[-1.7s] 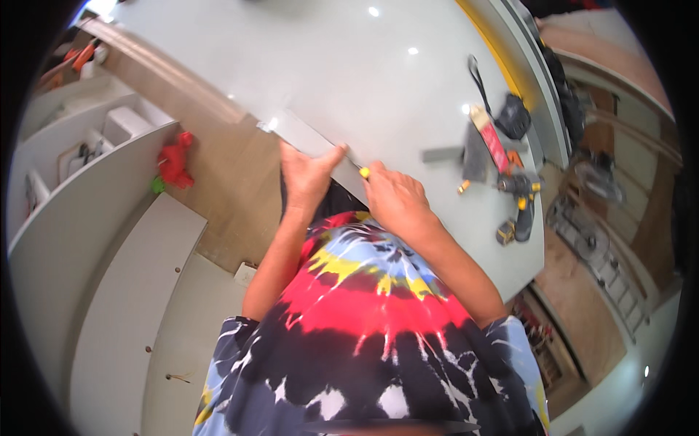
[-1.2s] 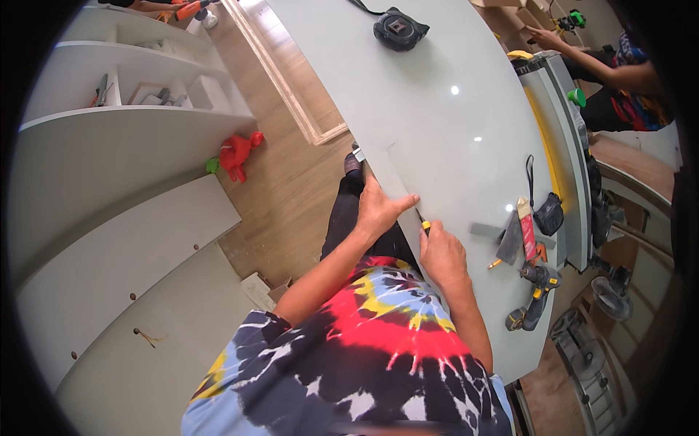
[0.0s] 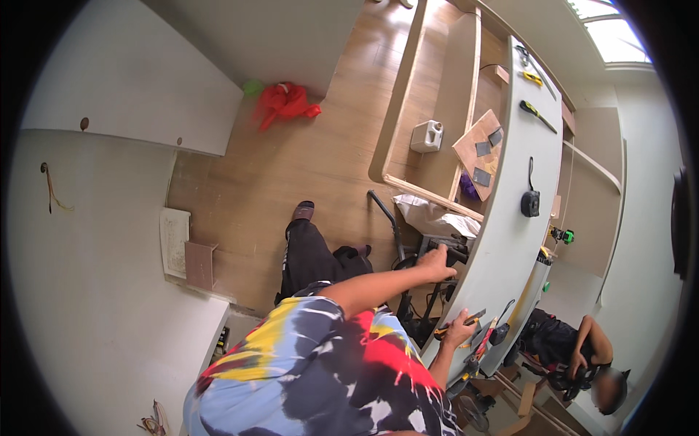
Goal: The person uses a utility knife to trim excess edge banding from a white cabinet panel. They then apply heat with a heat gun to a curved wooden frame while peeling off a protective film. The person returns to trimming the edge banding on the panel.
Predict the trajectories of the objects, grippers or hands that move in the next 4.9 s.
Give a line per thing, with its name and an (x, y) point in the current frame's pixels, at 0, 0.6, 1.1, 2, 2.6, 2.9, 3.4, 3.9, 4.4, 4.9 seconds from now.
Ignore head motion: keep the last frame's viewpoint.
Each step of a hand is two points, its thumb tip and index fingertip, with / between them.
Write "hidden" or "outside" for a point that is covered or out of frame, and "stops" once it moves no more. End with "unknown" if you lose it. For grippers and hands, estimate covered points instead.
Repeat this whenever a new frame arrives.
black and yellow utility knife: (460, 325) (471, 327) (458, 324) (456, 312) (451, 318) (455, 321) (447, 317) (433, 334) (430, 343) (426, 365)
left hand: (453, 273)/(441, 250) (265, 244)/(255, 240) (279, 210)/(271, 207) (252, 205)/(248, 207) (291, 190)/(283, 184) (290, 215)/(282, 209) (311, 228)/(304, 219) (421, 279)/(410, 268) (430, 297)/(421, 282) (427, 258)/(413, 248)
right hand: (466, 309)/(465, 316) (480, 310)/(474, 320) (475, 307)/(466, 317) (475, 302)/(466, 306) (474, 313)/(463, 313) (479, 318)/(464, 317) (471, 321)/(459, 311) (441, 325)/(432, 325) (430, 337)/(427, 341) (431, 356)/(422, 358)

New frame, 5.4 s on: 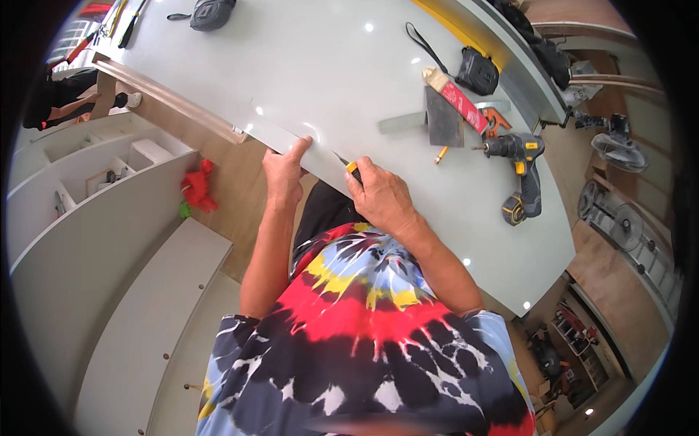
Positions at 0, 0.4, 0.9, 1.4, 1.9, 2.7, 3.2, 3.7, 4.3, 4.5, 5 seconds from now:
black and yellow utility knife: (356, 172) (340, 161) (338, 164) (327, 171) (317, 182) (327, 170) (319, 172) (317, 170) (324, 172) (330, 170) (340, 176)
left hand: (308, 136)/(295, 132) (320, 141)/(308, 135) (320, 147)/(311, 142) (319, 151)/(312, 146) (316, 151)/(307, 145) (308, 150)/(299, 144) (314, 151)/(308, 145) (311, 151)/(307, 147) (310, 147)/(306, 144) (310, 150)/(306, 151) (144, 59)/(117, 63)
right hand: (348, 177)/(361, 172) (344, 172)/(358, 168) (345, 178)/(358, 173) (345, 181)/(356, 175) (343, 182)/(355, 176) (336, 181)/(351, 178) (340, 180)/(355, 176) (337, 176)/(354, 175) (343, 173)/(357, 168) (346, 169)/(360, 167) (357, 162)/(367, 149)

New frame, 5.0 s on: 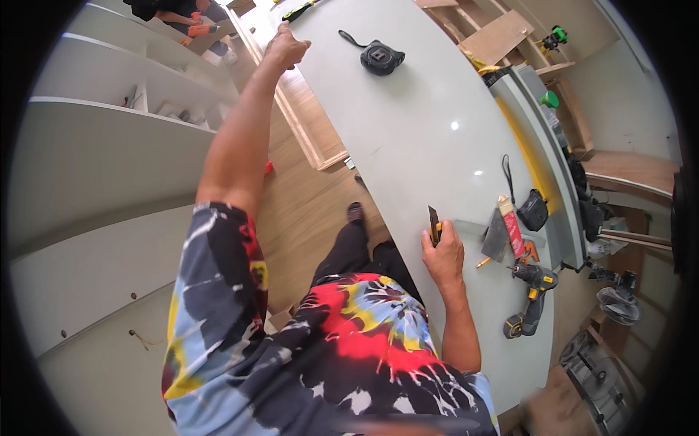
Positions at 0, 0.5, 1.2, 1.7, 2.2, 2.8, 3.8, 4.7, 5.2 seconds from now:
black and yellow utility knife: (436, 233) (429, 225) (334, 175) hidden hidden hidden hidden hidden hidden
yellow utility knife: hidden outside outside (310, 1) (302, 1) (233, 42) (233, 19) stops
left hand: (312, 44)/(286, 28) (308, 164)/(309, 150) (221, 163)/(221, 158) (204, 152)/(203, 153) (198, 144)/(199, 145) (234, 112)/(236, 114) (243, 98)/(235, 104) stops
right hand: (426, 234)/(438, 227) (450, 229)/(466, 220) (266, 51)/(266, 46) (321, 0)/outside (318, 0)/outside (239, 47)/(240, 55) (238, 22)/(239, 19) stops

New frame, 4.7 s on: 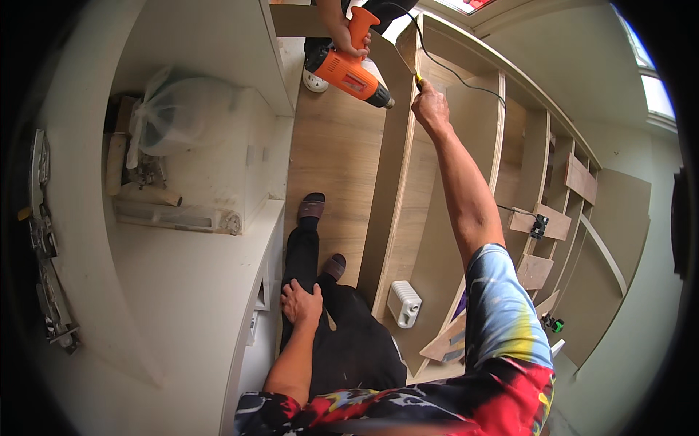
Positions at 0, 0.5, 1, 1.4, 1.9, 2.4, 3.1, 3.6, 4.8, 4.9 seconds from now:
yellow utility knife: (419, 84) (420, 89) (417, 94) (417, 99) (416, 112) (415, 119) (422, 129) (427, 78) (404, 83) (409, 82)
right hand: (422, 95)/(419, 85) (423, 98)/(420, 89) (421, 103)/(419, 93) (420, 109)/(415, 98) (419, 117)/(416, 108) (414, 125)/(415, 114) (429, 136)/(422, 126) (432, 82)/(428, 72) (403, 74)/(400, 74) (412, 76)/(409, 77)

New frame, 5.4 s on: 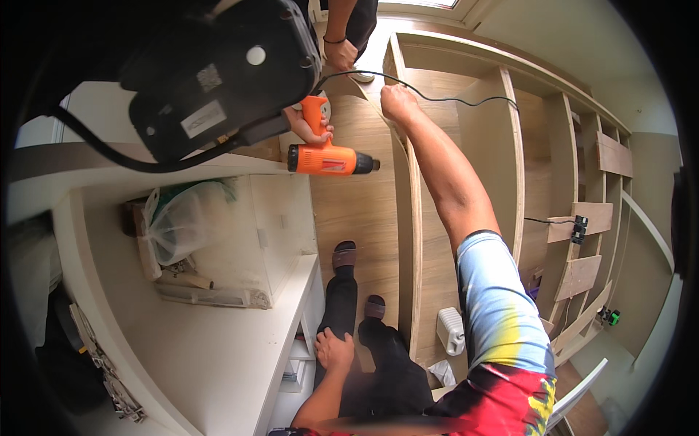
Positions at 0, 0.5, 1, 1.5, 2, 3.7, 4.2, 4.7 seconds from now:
yellow utility knife: (402, 126) (403, 131) (404, 136) (404, 141) (415, 174) (416, 202) (417, 213) (416, 213)
left hand: (346, 336)/(326, 331) (346, 335)/(326, 330) (345, 337)/(325, 332) (342, 335)/(322, 330) (351, 349)/(333, 345) (349, 368)/(333, 363) stops
right hand: (387, 100)/(386, 101) (408, 122)/(408, 121) (381, 103)/(379, 103) (407, 134)/(407, 137) (424, 186)/(418, 180) (421, 217)/(418, 198) (421, 234)/(419, 213) (419, 234)/(419, 212)

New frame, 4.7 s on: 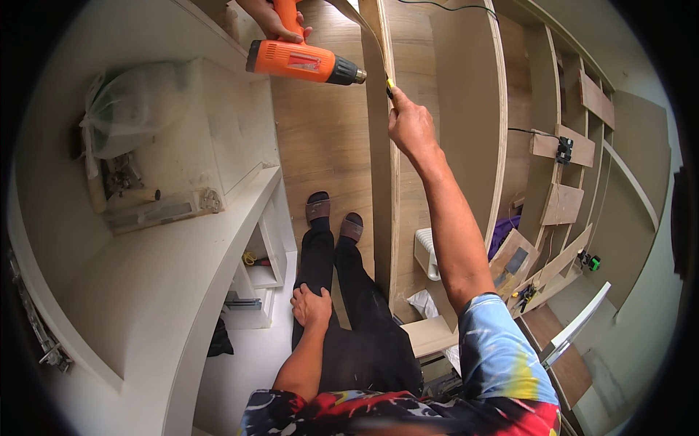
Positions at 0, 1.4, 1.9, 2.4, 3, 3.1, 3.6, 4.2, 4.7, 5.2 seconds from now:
yellow utility knife: (391, 90) (407, 119) (388, 44) (389, 49) hidden hidden hidden (371, 29) hidden hidden
right hand: (396, 113)/(394, 90) (412, 134)/(411, 110) (397, 50)/(390, 47) (403, 54)/(396, 53) (374, 16)/(371, 16) (370, 19)/(368, 20) (375, 4)/(372, 3) (372, 24)/(371, 28) (356, 12)/(353, 13) (382, 41)/(380, 46)

